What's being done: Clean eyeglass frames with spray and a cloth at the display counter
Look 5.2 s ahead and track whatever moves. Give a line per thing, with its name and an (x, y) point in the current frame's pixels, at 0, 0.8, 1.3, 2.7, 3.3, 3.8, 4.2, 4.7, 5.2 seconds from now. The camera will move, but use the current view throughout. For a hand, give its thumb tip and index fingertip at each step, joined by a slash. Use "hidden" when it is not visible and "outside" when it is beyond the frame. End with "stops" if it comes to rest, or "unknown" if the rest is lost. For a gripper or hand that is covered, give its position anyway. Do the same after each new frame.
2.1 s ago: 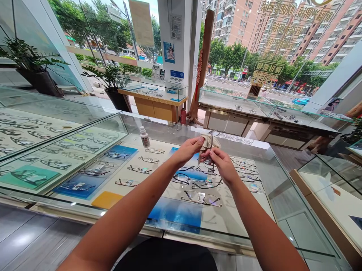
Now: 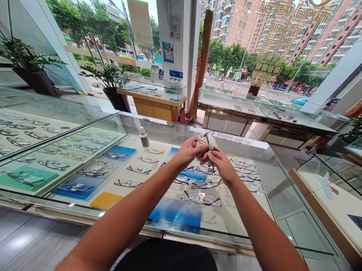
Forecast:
thin dark-framed eyeglasses: (208, 146) (205, 147) (206, 147) (212, 151) (217, 148) (216, 148) (216, 149) (215, 149) (221, 144)
beige cleaning cloth: (206, 143) (208, 144) (208, 144) (203, 139) (211, 166) (211, 167) (212, 168) (213, 163) (209, 156)
left hand: (210, 146)/(209, 145) (205, 137)/(210, 145) (205, 138)/(208, 147) (205, 145)/(210, 138) (219, 157)/(217, 157) (219, 159)/(218, 158) (219, 159)/(215, 160) (221, 160)/(217, 160) (210, 144)/(210, 150)
right hand: (207, 152)/(204, 160) (206, 153)/(202, 161) (206, 154)/(202, 161) (222, 146)/(214, 147) (218, 147)/(214, 147) (218, 148)/(213, 149) (218, 147)/(216, 148) (216, 147)/(214, 149) (222, 145)/(221, 146)

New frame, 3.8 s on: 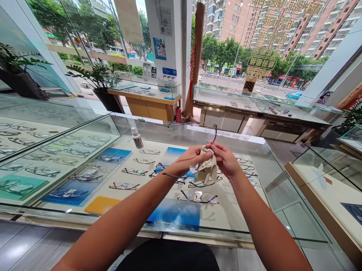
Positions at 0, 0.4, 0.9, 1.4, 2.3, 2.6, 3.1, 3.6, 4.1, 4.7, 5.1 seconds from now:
thin dark-framed eyeglasses: (211, 146) (211, 147) (210, 147) (216, 142) (206, 154) stops
beige cleaning cloth: (206, 166) (208, 167) (208, 162) (204, 154) (202, 161) (203, 159) (202, 156) (200, 156) stops
left hand: (214, 157)/(214, 156) (214, 157)/(210, 159) (216, 158)/(212, 158) (205, 143)/(205, 148) (210, 156)/(205, 155) (210, 151)/(207, 153) (206, 146)/(204, 148) (207, 148)/(205, 149) (207, 150)/(205, 151) (206, 147)/(205, 147) (203, 139)/(204, 147)
right hand: (212, 146)/(208, 147) (212, 145)/(211, 146) (211, 145)/(209, 147) (217, 143)/(216, 144) (209, 153)/(210, 158) (209, 154)/(212, 158) (208, 151)/(209, 156) (207, 152)/(209, 155) stops

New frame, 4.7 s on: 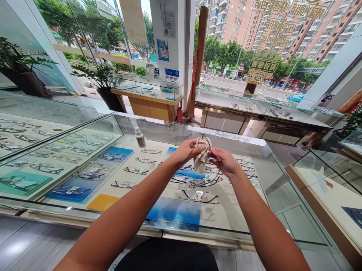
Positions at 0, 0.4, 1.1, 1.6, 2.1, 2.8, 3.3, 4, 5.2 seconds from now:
thin dark-framed eyeglasses: (209, 152) (208, 152) (207, 138) (208, 151) (213, 148) (215, 143) (216, 143) (221, 140) (207, 137)
beige cleaning cloth: (201, 156) (200, 155) (189, 149) (197, 169) (202, 167) (209, 162) (209, 160) (176, 124) (164, 140)
left hand: (209, 147)/(207, 148) (205, 139)/(205, 147) (191, 132)/(192, 141) (198, 153)/(197, 159) (205, 153)/(206, 158) (211, 148)/(213, 158) (213, 147)/(212, 156) (177, 127)/(176, 125) (202, 139)/(193, 128)
right hand: (209, 150)/(209, 154) (208, 151)/(207, 155) (223, 145)/(218, 144) (211, 153)/(206, 151) (211, 148)/(208, 152) (214, 145)/(212, 147) (215, 145)/(212, 147) (223, 141)/(220, 143) (215, 146)/(227, 132)

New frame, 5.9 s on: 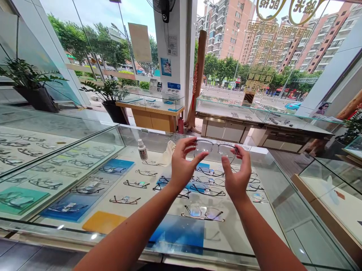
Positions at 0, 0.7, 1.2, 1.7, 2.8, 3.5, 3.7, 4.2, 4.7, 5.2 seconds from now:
right hand: (223, 157)/(235, 146) (224, 158)/(240, 144) (226, 160)/(242, 146) (225, 158)/(240, 145) (227, 158)/(241, 145) (226, 158)/(234, 146) (227, 158)/(237, 145) (227, 157)/(241, 144) (237, 152)/(237, 145) (239, 149)/(236, 148)

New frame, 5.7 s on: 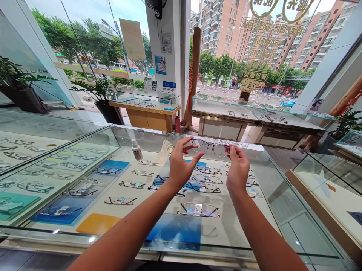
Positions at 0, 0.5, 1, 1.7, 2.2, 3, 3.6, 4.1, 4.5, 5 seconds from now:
thin dark-framed eyeglasses: (210, 148) (210, 147) (208, 148) (206, 152) (212, 155) (206, 155) stops
left hand: (203, 152)/(193, 139) (203, 153)/(193, 139) (202, 151)/(193, 139) (204, 156)/(200, 142) (207, 155)/(199, 158) (206, 156)/(203, 159) stops
right hand: (232, 147)/(229, 146) (232, 147)/(229, 146) (227, 148)/(225, 148) (214, 154)/(211, 158) (213, 153)/(212, 154) (208, 157)/(208, 157) (205, 158)/(205, 159) (206, 156)/(206, 159) (204, 159)/(205, 161) (204, 159)/(207, 163)

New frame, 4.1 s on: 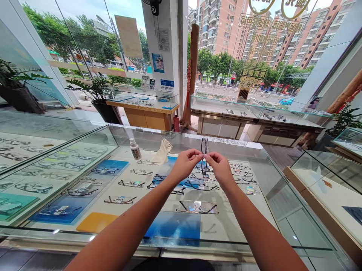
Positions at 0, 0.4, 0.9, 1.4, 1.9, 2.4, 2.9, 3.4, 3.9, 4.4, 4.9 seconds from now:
thin dark-framed eyeglasses: (204, 155) (202, 155) (204, 154) (190, 151) (175, 166) stops
beige cleaning cloth: (163, 151) (163, 151) (163, 151) (163, 151) (163, 151) (165, 148) (165, 146) (177, 145) (202, 162) (200, 163) (207, 161)
left hand: (205, 155)/(202, 159) (203, 153)/(201, 157) (203, 154)/(200, 158) (186, 150)/(186, 152) (174, 163)/(177, 163) (167, 150)/(169, 147) (165, 147)/(165, 143) (174, 134)/(169, 132) (198, 149)/(196, 146) (199, 152)/(197, 148) (205, 156)/(211, 160)
right hand: (204, 155)/(204, 158) (203, 157)/(203, 159) (203, 158)/(205, 161) (210, 154)/(209, 159) (210, 155)/(210, 159) (214, 154)/(210, 158) (214, 150)/(218, 165) (205, 156)/(209, 161) (208, 159)/(201, 151) (211, 156)/(202, 152) (213, 153)/(206, 153)

